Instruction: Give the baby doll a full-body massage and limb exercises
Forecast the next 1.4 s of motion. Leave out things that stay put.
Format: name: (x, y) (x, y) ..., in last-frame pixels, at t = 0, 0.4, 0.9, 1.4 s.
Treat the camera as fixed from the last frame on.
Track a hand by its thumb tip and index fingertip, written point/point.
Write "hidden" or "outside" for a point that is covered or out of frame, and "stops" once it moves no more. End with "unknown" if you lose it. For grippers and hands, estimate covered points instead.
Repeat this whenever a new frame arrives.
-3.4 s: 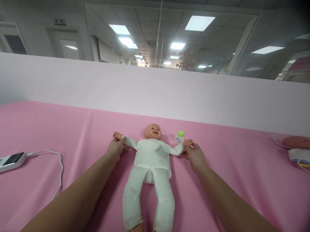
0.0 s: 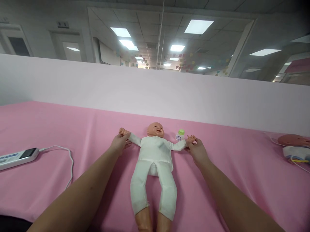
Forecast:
left hand: (131, 132)/(129, 135) (146, 149)/(148, 144) (146, 150)/(149, 146) (130, 134)/(128, 135)
right hand: (186, 139)/(190, 137) (170, 154)/(165, 148) (168, 156)/(163, 152) (187, 144)/(188, 147)

